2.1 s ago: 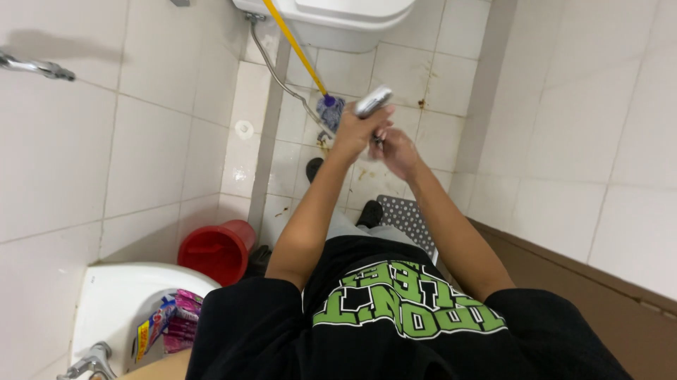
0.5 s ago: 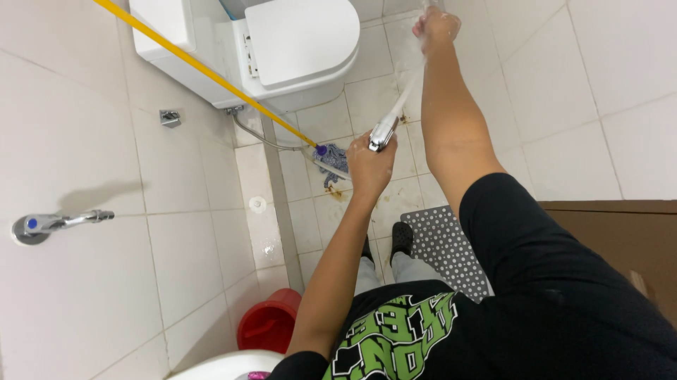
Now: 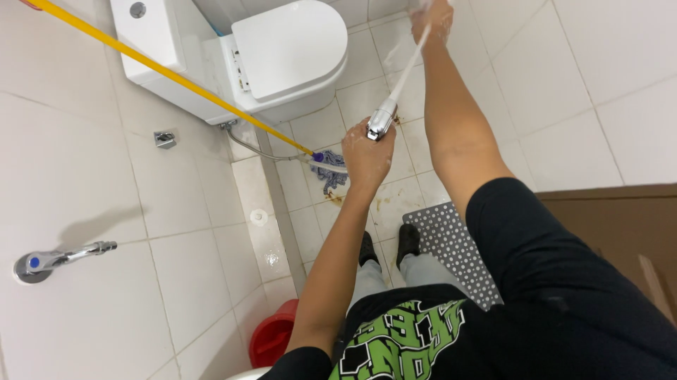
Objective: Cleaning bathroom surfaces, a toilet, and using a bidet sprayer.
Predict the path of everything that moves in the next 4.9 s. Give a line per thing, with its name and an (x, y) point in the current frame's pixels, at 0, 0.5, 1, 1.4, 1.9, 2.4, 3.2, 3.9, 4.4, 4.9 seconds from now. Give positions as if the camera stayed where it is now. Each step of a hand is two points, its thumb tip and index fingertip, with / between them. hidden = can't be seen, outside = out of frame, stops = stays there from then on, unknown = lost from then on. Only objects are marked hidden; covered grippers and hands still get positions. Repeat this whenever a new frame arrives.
chrome handheld bidet sprayer: (380, 121) (400, 110) (417, 88) (373, 81) (436, 65) (446, 65) (426, 169) (449, 183) (452, 192) (452, 206)
left hand: (389, 120)/(381, 122) (413, 108)/(405, 115) (432, 81)/(432, 87) (390, 67)/(395, 82) (448, 62)/(441, 77) (464, 64)/(453, 69) (442, 163)/(428, 163) (462, 180)/(452, 187) (464, 193)/(455, 194) (461, 207)/(455, 207)
right hand: (423, 15)/(418, 18) outside (439, 49)/(440, 52) (436, 123)/(437, 121) (419, 107)/(412, 100) (452, 161)/(448, 155) (433, 155)/(428, 147) (460, 94)/(456, 85) (460, 121)/(453, 115) (457, 151)/(449, 149)

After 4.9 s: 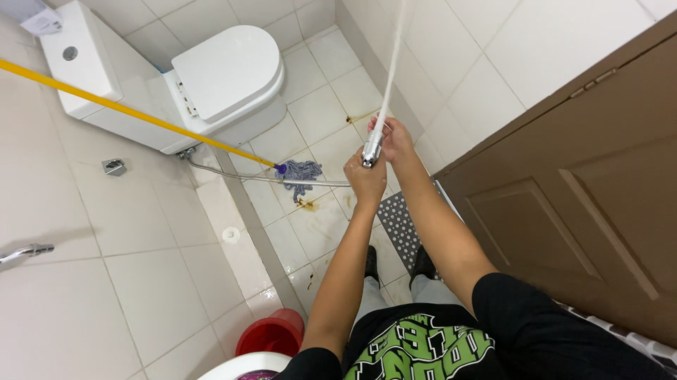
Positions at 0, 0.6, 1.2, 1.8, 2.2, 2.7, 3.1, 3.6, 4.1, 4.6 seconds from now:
chrome handheld bidet sprayer: (371, 151) (387, 157) (395, 185) (375, 185) (351, 203) (338, 180) (328, 141) (287, 157) (292, 157) (276, 186)
left hand: (378, 149)/(375, 152) (395, 160)/(383, 161) (404, 188)/(395, 181) (383, 188)/(376, 192) (359, 201)/(356, 206) (344, 177)/(346, 184) (338, 137)/(340, 143) (292, 153)/(298, 160) (297, 151)/(300, 158) (281, 181)/(287, 188)
right hand: (385, 117)/(378, 117) (395, 156)/(386, 155) (403, 189)/(397, 190) (413, 192)/(409, 193) (363, 162)/(356, 162) (335, 130)/(330, 132) (302, 74)/(300, 76) (316, 122)/(314, 122) (289, 143)/(283, 158) (275, 174)/(271, 194)

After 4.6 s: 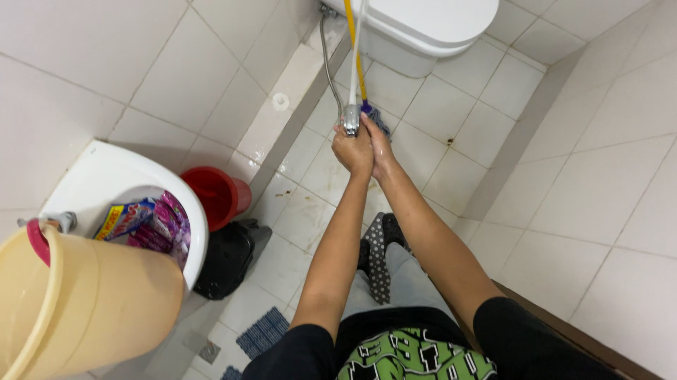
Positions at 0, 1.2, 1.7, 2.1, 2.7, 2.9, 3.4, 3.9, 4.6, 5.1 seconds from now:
chrome handheld bidet sprayer: (351, 120) outside outside (499, 37) (469, 48) (430, 80) (366, 127) (356, 123) (356, 118) (361, 109)
left hand: (360, 123)/(356, 131) (454, 1)/(445, 5) outside (515, 38)/(504, 54) (485, 43)/(464, 57) (408, 60)/(422, 70) (326, 91)/(334, 90) (303, 78)/(319, 72) (310, 73)/(326, 63) (320, 68)/(329, 64)
right hand: (363, 113)/(342, 120) (451, 124)/(432, 127) (463, 123)/(445, 124) (508, 79)/(506, 63) (485, 67)/(474, 69) (443, 87)/(435, 91) (379, 136)/(380, 137) (367, 132)/(370, 133) (367, 127)/(370, 131) (370, 118)/(373, 123)

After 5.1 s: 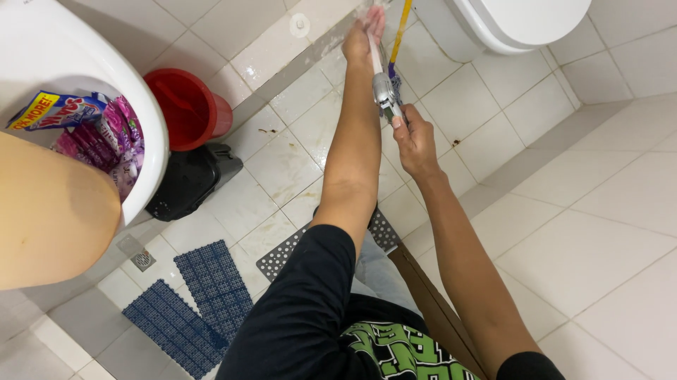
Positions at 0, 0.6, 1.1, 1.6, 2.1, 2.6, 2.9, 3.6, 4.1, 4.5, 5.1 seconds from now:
chrome handheld bidet sprayer: (387, 99) (366, 103) (282, 123) (241, 159) (327, 108) (356, 95) (343, 115) (302, 157) (346, 166) (410, 179) (524, 193)
left hand: (356, 15)/(367, 15) (340, 33)/(359, 24) (264, 109)/(295, 99) (227, 143)/(251, 133) (249, 147)/(275, 142) (250, 174)/(274, 167) (256, 180)/(279, 175) (238, 199)/(257, 197) (243, 207)/(261, 206) (274, 200)/(290, 201) (343, 181)/(354, 185)
right hand: (393, 117)/(394, 121) (374, 120)/(375, 121) (288, 133)/(298, 130) (248, 169)/(262, 164) (328, 125)/(336, 125) (360, 113)/(369, 116) (339, 123)/(352, 122) (303, 167)/(314, 167) (339, 178)/(347, 183) (407, 191)/(399, 195) (532, 202)/(504, 196)

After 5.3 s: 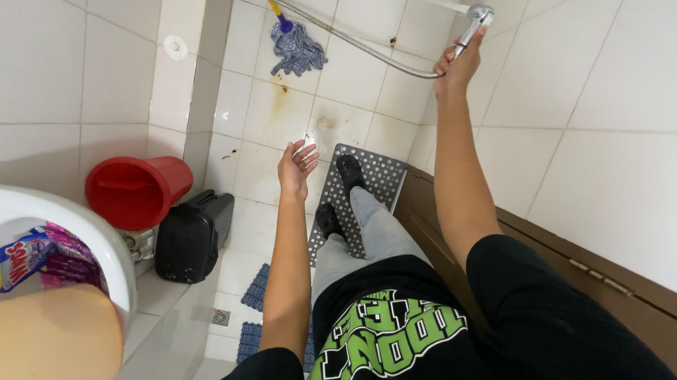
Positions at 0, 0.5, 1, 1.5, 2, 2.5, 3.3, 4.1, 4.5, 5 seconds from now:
chrome handheld bidet sprayer: (473, 28) (459, 107) (419, 123) (383, 113) (395, 119) (341, 145) (292, 177) (277, 160) (265, 119) (250, 82)
left hand: (290, 145)/(305, 141) (279, 196)/(292, 192) (347, 161)/(353, 156) (381, 135)/(373, 116) (392, 137)/(386, 121) (347, 161)/(335, 145) (296, 182)/(297, 187) (281, 191)/(273, 187) (264, 221)/(258, 219) (252, 248)/(254, 251)
right hand: (488, 29)/(457, 42) (475, 111)/(448, 108) (421, 136)/(403, 133) (374, 130)/(373, 131) (383, 129)/(378, 134) (343, 156)/(327, 165) (294, 187)/(286, 183) (285, 161)/(279, 172) (266, 108)/(270, 130) (250, 68)/(261, 96)

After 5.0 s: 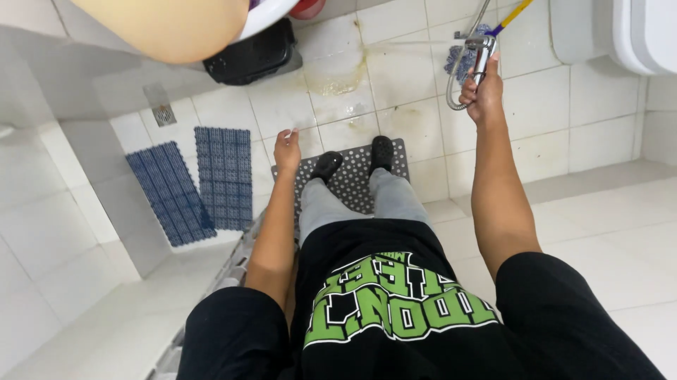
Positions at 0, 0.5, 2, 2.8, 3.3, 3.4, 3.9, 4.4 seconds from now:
chrome handheld bidet sprayer: (482, 57) (506, 41) (452, 46) (501, 27) (583, 70) (591, 75) (627, 93) (648, 121)
left hand: (296, 131)/(288, 132) (362, 120)/(354, 118) (381, 132)/(371, 131) (382, 131)/(372, 130) (389, 133)/(381, 131) (390, 135)/(382, 132) (404, 133)/(396, 128) (440, 116)/(430, 112)
right hand: (499, 52)/(471, 72) (529, 41)/(495, 57) (471, 33)/(451, 62) (524, 23)/(494, 45) (602, 76)/(564, 80) (614, 84)/(575, 86) (641, 109)/(603, 101) (655, 131)/(620, 130)

